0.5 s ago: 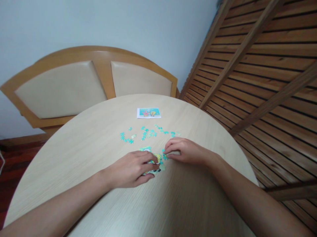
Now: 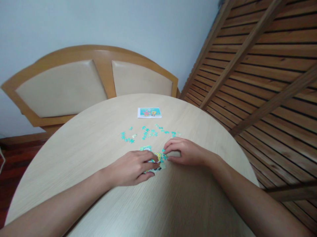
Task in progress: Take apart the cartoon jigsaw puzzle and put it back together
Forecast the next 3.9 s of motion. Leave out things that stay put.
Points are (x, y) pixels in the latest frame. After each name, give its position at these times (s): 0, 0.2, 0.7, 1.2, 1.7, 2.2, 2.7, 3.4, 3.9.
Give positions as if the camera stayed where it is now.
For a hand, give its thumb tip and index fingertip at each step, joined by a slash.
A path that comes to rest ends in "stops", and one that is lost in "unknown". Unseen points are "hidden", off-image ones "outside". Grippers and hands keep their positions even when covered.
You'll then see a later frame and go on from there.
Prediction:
right hand: (168, 159)/(164, 157) (167, 162)/(163, 157) (167, 159)/(164, 156) (167, 159)/(165, 157) (166, 159)/(165, 157) (166, 159)/(163, 155) (165, 159)/(163, 155) (166, 161)/(165, 161) (171, 152)/(167, 153)

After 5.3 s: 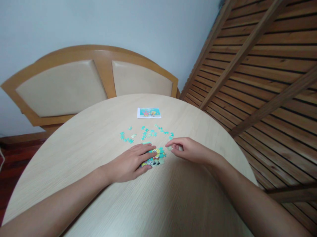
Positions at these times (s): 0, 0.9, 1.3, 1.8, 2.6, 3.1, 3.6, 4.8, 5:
pale green puzzle piece: (170, 148) (167, 160) (166, 160) (165, 161) (166, 162) (166, 162) hidden hidden hidden
turquoise puzzle piece: (171, 138) (171, 138) (171, 138) (171, 138) (172, 140) (173, 143) (173, 143) (177, 146) (178, 147)
left hand: (150, 168)/(159, 156) (151, 168)/(160, 156) (151, 168)/(160, 156) (151, 168)/(159, 155) (151, 168)/(160, 156) (147, 160)/(154, 155) (139, 157)/(144, 155) (143, 158)/(151, 154) (145, 158)/(151, 153)
right hand: (172, 150)/(166, 149) (167, 167)/(166, 159) (166, 165)/(163, 159) (166, 162)/(166, 162) (173, 143)/(170, 142) (177, 138)/(176, 139) (178, 141)/(175, 140) (180, 149)/(177, 144) (180, 150)/(177, 145)

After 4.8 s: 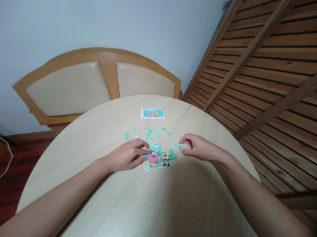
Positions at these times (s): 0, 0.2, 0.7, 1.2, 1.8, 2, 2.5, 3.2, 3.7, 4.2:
turquoise puzzle piece: (180, 147) (181, 148) (178, 150) (178, 152) (178, 156) (178, 156) (177, 152) (174, 155) stops
left hand: (147, 158)/(154, 155) (148, 158)/(155, 154) (149, 156)/(153, 154) (147, 155)/(153, 154) (151, 172)/(160, 162) (150, 171)/(156, 162) stops
right hand: (183, 150)/(180, 145) (183, 151)/(180, 146) (177, 148)/(175, 148) (175, 151)/(172, 152) (182, 155)/(175, 155) (181, 154)/(178, 155) (180, 154)/(177, 154) (173, 154)/(175, 154) stops

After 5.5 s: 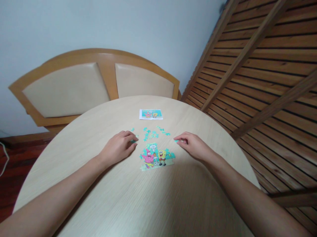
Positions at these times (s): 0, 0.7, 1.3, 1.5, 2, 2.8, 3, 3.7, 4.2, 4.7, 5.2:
pale yellow-green puzzle piece: (136, 138) (136, 138) (137, 137) (137, 138) (139, 140) (143, 158) (144, 161) (143, 162) stops
left hand: (136, 143)/(138, 141) (127, 138)/(129, 136) (137, 138)/(137, 138) (136, 138)/(137, 139) (139, 139)/(138, 140) (145, 154)/(144, 158) (145, 159)/(144, 164) (143, 156)/(143, 160) (142, 164)/(142, 165) (143, 165)/(143, 165) (143, 156)/(139, 162)
right hand: (178, 142)/(174, 140) (180, 144)/(177, 142) (180, 147)/(177, 143) (180, 146)/(176, 143) (165, 158)/(159, 147) (167, 165)/(161, 154) stops

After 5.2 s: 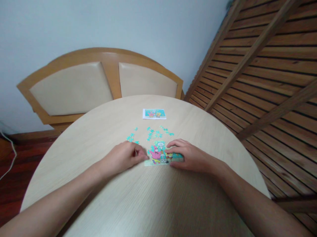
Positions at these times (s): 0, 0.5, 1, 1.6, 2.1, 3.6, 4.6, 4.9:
partly assembled cartoon jigsaw puzzle: (163, 155) (163, 155) (163, 155) (163, 155) (163, 155) (165, 157) (166, 160) (168, 160)
turquoise puzzle piece: (166, 130) (166, 130) (166, 130) (166, 130) (167, 129) (164, 144) (154, 158) (154, 159)
left hand: (146, 156)/(142, 161) (131, 131)/(133, 129) (130, 135)/(130, 135) (130, 135)/(130, 135) (130, 135)/(131, 134) (151, 170)/(158, 151) (154, 173)/(162, 153) (154, 173)/(162, 153)
right hand: (171, 165)/(165, 154) (171, 164)/(164, 154) (173, 156)/(168, 150) (184, 136)/(181, 136) (168, 139)/(166, 129) (168, 146)/(162, 145) (157, 159)/(153, 159) (156, 160)/(153, 161)

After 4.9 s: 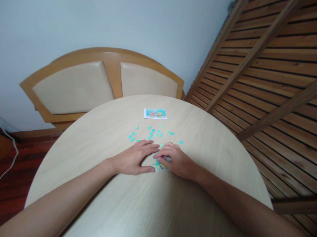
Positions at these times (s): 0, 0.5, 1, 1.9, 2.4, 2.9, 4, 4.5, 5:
turquoise puzzle piece: (151, 137) (151, 137) (151, 137) (151, 137) hidden hidden (146, 144) (150, 147) (160, 153)
left hand: (155, 172)/(163, 153) (155, 172)/(162, 152) (155, 170)/(161, 152) (152, 157)/(156, 146) (152, 148)/(155, 133) (153, 150)/(155, 133) (145, 144)/(146, 144) (149, 147)/(150, 147) (162, 154)/(159, 154)
right hand: (157, 160)/(154, 160) (158, 161)/(158, 161) (164, 164)/(161, 164) (180, 142)/(176, 141) (181, 140)/(178, 139) (180, 140)/(177, 139) (180, 142)/(178, 141) (179, 142)/(175, 140) (161, 153)/(161, 155)

